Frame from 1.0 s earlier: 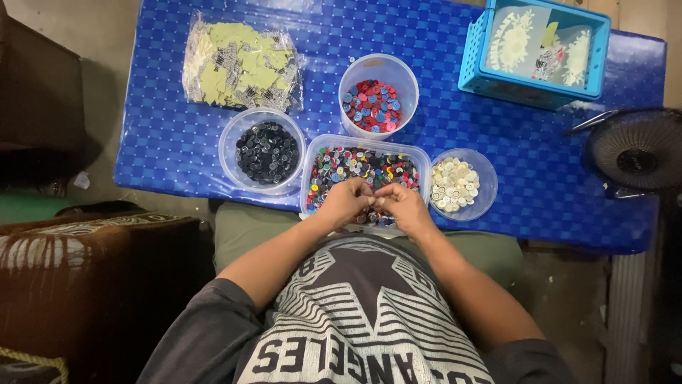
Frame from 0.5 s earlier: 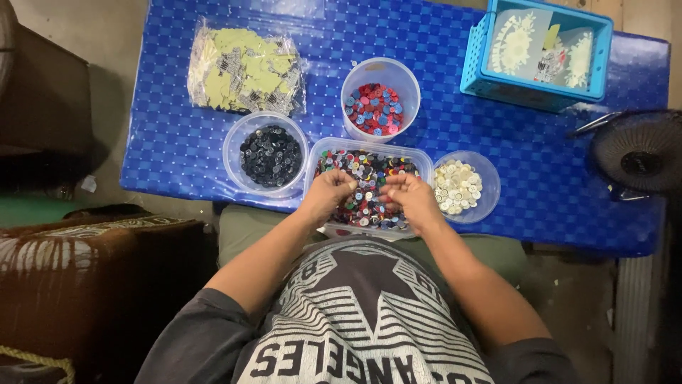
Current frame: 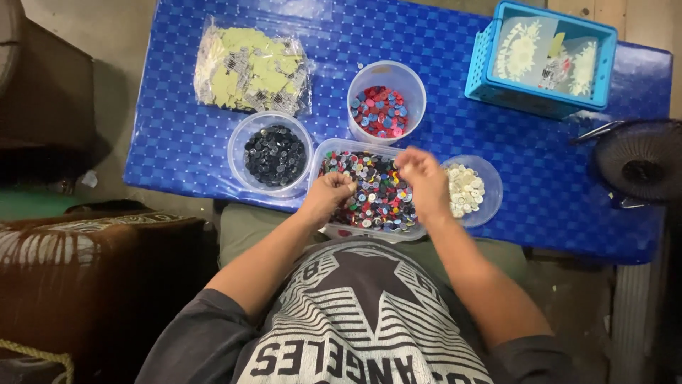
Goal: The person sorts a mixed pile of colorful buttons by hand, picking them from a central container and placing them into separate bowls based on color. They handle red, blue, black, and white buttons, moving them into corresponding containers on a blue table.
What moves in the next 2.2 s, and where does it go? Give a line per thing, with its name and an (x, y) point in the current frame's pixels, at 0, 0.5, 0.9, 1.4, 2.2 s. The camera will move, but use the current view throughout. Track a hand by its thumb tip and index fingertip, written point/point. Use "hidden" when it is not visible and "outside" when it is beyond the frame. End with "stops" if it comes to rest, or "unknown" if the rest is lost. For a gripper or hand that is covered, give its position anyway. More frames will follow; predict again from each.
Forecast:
dark shiny button: (353, 186) (367, 143) (366, 120) (285, 131) hidden
left hand: (356, 187)/(353, 187) (373, 141)/(371, 145) (371, 119)/(371, 117) (303, 161)/(302, 155) (227, 219)/(224, 224)
right hand: (403, 169)/(403, 155) (386, 212)/(382, 202) (384, 212)/(381, 203) (383, 213)/(384, 199) (402, 198)/(403, 196)

